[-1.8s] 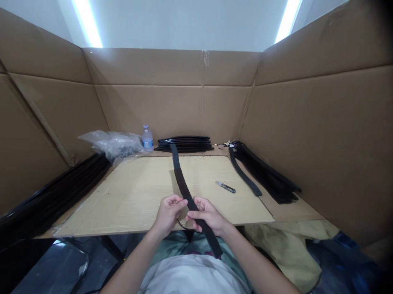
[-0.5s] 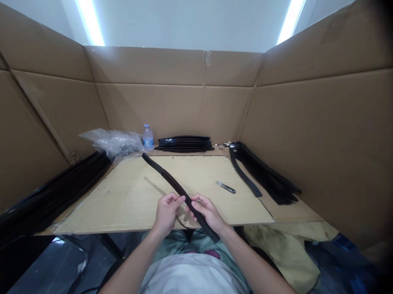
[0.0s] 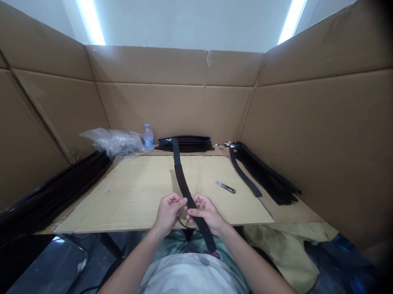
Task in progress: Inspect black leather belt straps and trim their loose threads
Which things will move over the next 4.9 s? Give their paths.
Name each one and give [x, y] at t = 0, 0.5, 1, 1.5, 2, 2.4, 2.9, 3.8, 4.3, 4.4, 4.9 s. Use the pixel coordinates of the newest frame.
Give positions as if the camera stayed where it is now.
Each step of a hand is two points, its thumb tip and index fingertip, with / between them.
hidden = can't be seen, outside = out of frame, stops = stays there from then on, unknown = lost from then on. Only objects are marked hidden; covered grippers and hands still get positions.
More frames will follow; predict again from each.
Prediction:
black curved strap with brown cord wrapping: [185, 191] [181, 186] [182, 189] [181, 190] [186, 189] [181, 184] [182, 186] [187, 190] [183, 183] [183, 184] [180, 186]
right hand: [190, 212]/[193, 205] [193, 201]/[191, 198] [188, 209]/[190, 206] [191, 205]/[188, 199] [189, 208]/[194, 205] [192, 205]/[191, 198] [191, 205]/[194, 203] [190, 212]/[196, 204] [195, 201]/[193, 199] [195, 202]/[192, 198] [188, 212]/[192, 207]

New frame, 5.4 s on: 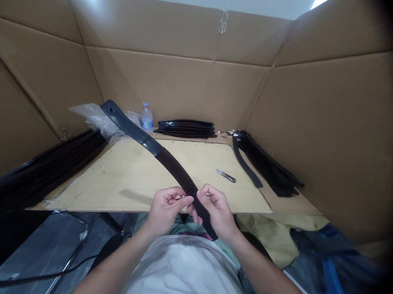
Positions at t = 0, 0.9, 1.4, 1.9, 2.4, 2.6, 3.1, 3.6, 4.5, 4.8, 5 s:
black curved strap with brown cord wrapping: [177, 171] [177, 176] [177, 176] [187, 177] [187, 176] [181, 170] [181, 178] [178, 178] [175, 172] [178, 172] [177, 168]
left hand: [194, 198]/[191, 205] [197, 205]/[196, 210] [192, 200]/[184, 205] [194, 207]/[190, 207] [194, 200]/[186, 207] [189, 194]/[181, 202] [190, 197]/[179, 203] [193, 206]/[186, 197] [192, 203]/[184, 200] [187, 194]/[178, 199] [184, 186]/[175, 191]
right hand: [199, 193]/[199, 201] [201, 197]/[207, 209] [203, 202]/[200, 207] [192, 215]/[202, 211] [201, 196]/[202, 209] [199, 201]/[198, 204] [192, 209]/[198, 205] [190, 216]/[190, 202] [187, 211]/[187, 198] [186, 202]/[191, 206] [194, 191]/[189, 197]

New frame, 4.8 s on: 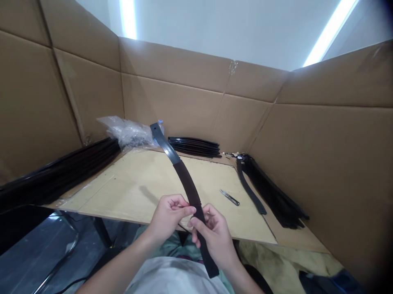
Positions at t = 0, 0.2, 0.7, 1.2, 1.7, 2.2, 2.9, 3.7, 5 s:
black curved strap with brown cord wrapping: [189, 187] [188, 183] [195, 188] [194, 180] [191, 184] [203, 182] [193, 177] [188, 183] [190, 182]
left hand: [197, 209]/[187, 213] [194, 201]/[184, 205] [198, 209]/[189, 213] [198, 211]/[188, 211] [201, 216]/[189, 217] [203, 223]/[189, 219] [203, 224]/[194, 214] [200, 217]/[187, 214] [205, 223]/[195, 219]
right hand: [195, 217]/[199, 221] [202, 207]/[197, 212] [194, 223]/[203, 216] [203, 217]/[203, 214] [201, 224]/[209, 222] [193, 232]/[196, 219] [201, 223]/[200, 211] [203, 222]/[204, 216] [193, 233]/[203, 209]

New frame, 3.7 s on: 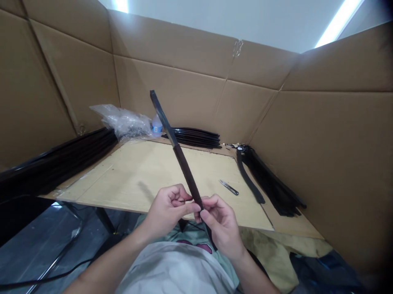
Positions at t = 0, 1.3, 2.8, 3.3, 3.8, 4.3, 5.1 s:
black curved strap with brown cord wrapping: [187, 173] [189, 172] [189, 168] [188, 173] [184, 174] [198, 175] [187, 176]
left hand: [200, 207]/[187, 204] [205, 212]/[194, 208] [197, 200]/[188, 205] [202, 211]/[191, 211] [200, 214]/[192, 206] [200, 214]/[191, 217] [206, 215]/[205, 209]
right hand: [203, 211]/[203, 205] [193, 222]/[203, 199] [205, 211]/[206, 203] [194, 224]/[203, 208] [203, 216]/[202, 204] [197, 228]/[207, 217] [195, 222]/[205, 212]

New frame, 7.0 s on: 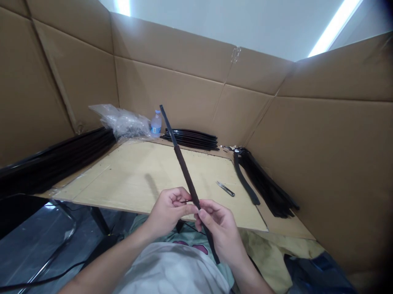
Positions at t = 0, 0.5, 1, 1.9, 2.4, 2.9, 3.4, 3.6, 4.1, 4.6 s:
black curved strap with brown cord wrapping: [187, 178] [200, 175] [201, 176] [200, 174] [190, 174] [191, 175] [190, 175] [190, 175] [186, 177] [193, 176]
left hand: [199, 208]/[191, 204] [200, 211]/[196, 215] [200, 207]/[193, 216] [197, 202]/[195, 215] [201, 209]/[199, 207] [202, 207]/[199, 212] [201, 206]/[198, 212] [198, 202]/[193, 209] [200, 207]/[197, 204] [197, 204]/[195, 206]
right hand: [201, 211]/[197, 206] [200, 213]/[208, 213] [208, 204]/[211, 218] [210, 201]/[212, 210] [201, 213]/[206, 205] [201, 210]/[208, 211] [208, 202]/[210, 215] [208, 205]/[208, 214] [196, 216]/[197, 198] [194, 213]/[195, 202]

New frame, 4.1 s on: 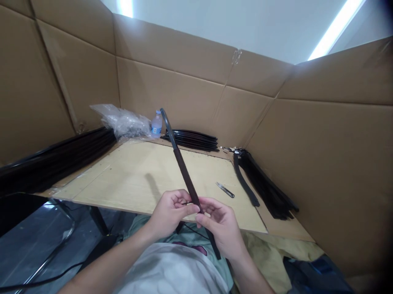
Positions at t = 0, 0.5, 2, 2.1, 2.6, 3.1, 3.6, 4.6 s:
black curved strap with brown cord wrapping: [187, 178] [194, 177] [195, 172] [193, 172] [186, 176] [191, 174] stops
left hand: [200, 208]/[197, 205] [197, 204]/[195, 207] [195, 199]/[189, 206] [197, 202]/[191, 205] [201, 214]/[200, 208] [197, 203]/[190, 207] [200, 209]/[190, 207] [199, 207]/[189, 209]
right hand: [196, 217]/[197, 199] [194, 214]/[195, 203] [205, 203]/[201, 206] [202, 204]/[199, 199] [195, 213]/[196, 211] [204, 207]/[206, 208] [194, 217]/[200, 198] [194, 215]/[201, 208]

